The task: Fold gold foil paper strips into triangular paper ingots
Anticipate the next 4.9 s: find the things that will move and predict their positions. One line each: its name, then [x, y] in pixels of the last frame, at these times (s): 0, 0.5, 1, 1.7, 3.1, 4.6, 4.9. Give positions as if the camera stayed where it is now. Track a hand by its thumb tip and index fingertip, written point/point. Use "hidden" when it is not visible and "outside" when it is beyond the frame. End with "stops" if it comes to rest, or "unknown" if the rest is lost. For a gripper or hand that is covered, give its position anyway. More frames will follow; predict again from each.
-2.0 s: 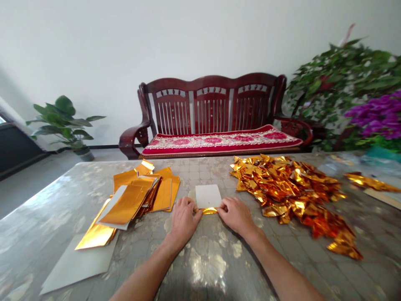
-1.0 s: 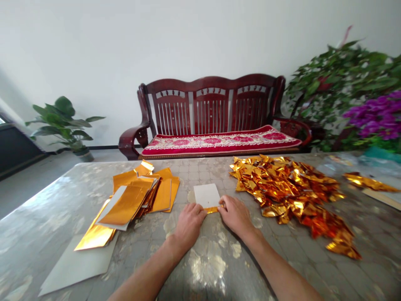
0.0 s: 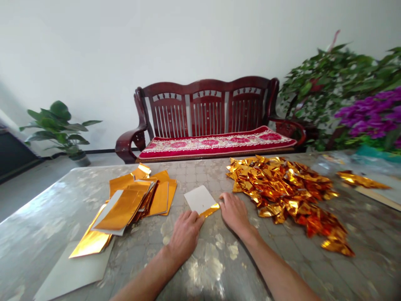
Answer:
gold foil paper sheet with white back: [202, 202] [197, 207] [197, 223] [197, 239] [205, 202] stops
left hand: [198, 226]/[204, 222] [203, 232]/[215, 222] [197, 202]/[202, 198] [196, 211]/[200, 209] [202, 217]/[201, 219] [196, 212]/[193, 216] [196, 212]/[192, 216]
right hand: [223, 202]/[221, 199] [212, 210]/[215, 205] [209, 216]/[206, 213] [210, 217]/[210, 215] [216, 211]/[217, 214] stops

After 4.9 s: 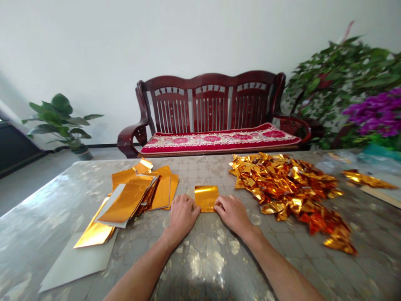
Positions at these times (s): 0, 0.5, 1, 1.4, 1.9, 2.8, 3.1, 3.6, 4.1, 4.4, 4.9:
gold foil paper sheet with white back: [207, 199] [207, 199] [207, 198] [207, 199] [213, 201] [213, 221] [214, 227] [209, 191] [207, 200] stops
left hand: [198, 207]/[194, 211] [198, 207]/[197, 203] [205, 217]/[207, 215] [200, 221]/[204, 216] [195, 211]/[200, 203] [206, 216]/[201, 210] [205, 215]/[203, 214] [201, 202]/[203, 203] [203, 210]/[203, 214] [200, 207]/[198, 211] [200, 205]/[195, 210]
right hand: [216, 205]/[218, 208] [217, 205]/[218, 207] [212, 209]/[212, 212] [215, 212]/[214, 214] [216, 215]/[217, 221] [213, 210]/[213, 215] [217, 206]/[213, 207] [222, 203]/[215, 200] [214, 210]/[215, 211] [214, 206]/[215, 210] [216, 205]/[217, 208]

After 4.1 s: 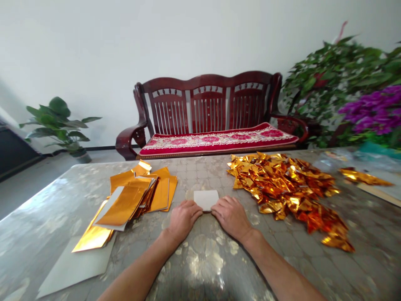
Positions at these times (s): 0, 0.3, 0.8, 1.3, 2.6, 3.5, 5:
gold foil paper sheet with white back: [206, 201] [207, 201] [207, 202] [207, 201] [208, 202] [207, 212] [207, 211]
left hand: [202, 211]/[202, 215] [199, 208]/[197, 212] [199, 206]/[194, 211] [200, 206]/[194, 211] [202, 222]/[207, 218] [200, 208]/[205, 203] [206, 226]/[208, 213]
right hand: [213, 211]/[213, 212] [213, 206]/[214, 211] [215, 206]/[216, 209] [216, 206]/[216, 207] [217, 205]/[217, 196] [218, 209]/[210, 212] [215, 210]/[211, 207]

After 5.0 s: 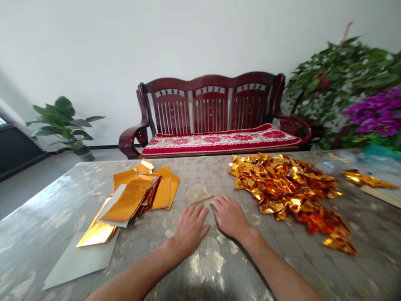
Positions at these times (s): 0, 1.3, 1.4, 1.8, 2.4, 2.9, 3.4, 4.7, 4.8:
left hand: [207, 225]/[209, 212] [201, 207]/[202, 211] [200, 206]/[200, 209] [196, 204]/[194, 207] [194, 204]/[192, 207] [193, 204]/[191, 208] [193, 204]/[190, 208] [206, 218]/[207, 206] [207, 221]/[207, 206]
right hand: [216, 210]/[212, 206] [216, 203]/[217, 208] [215, 200]/[216, 205] [216, 201]/[215, 205] [215, 200]/[215, 204] [215, 200]/[215, 203] [215, 200]/[215, 203] [217, 198]/[217, 200] [218, 199]/[215, 200]

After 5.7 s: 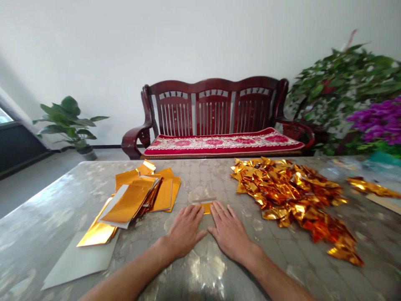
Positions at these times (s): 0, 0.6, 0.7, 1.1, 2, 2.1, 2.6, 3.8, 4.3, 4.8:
left hand: [207, 231]/[205, 209] [214, 236]/[212, 215] [210, 237]/[210, 216] [203, 224]/[208, 219] [202, 216]/[200, 217] [203, 217]/[201, 217] [205, 212]/[204, 215] [195, 209]/[200, 209] stops
right hand: [209, 225]/[210, 206] [218, 213]/[217, 197] [218, 213]/[218, 197] [213, 213]/[211, 214] [209, 214]/[211, 216] [209, 213]/[211, 216] [208, 212]/[210, 212] [209, 204]/[210, 207] stops

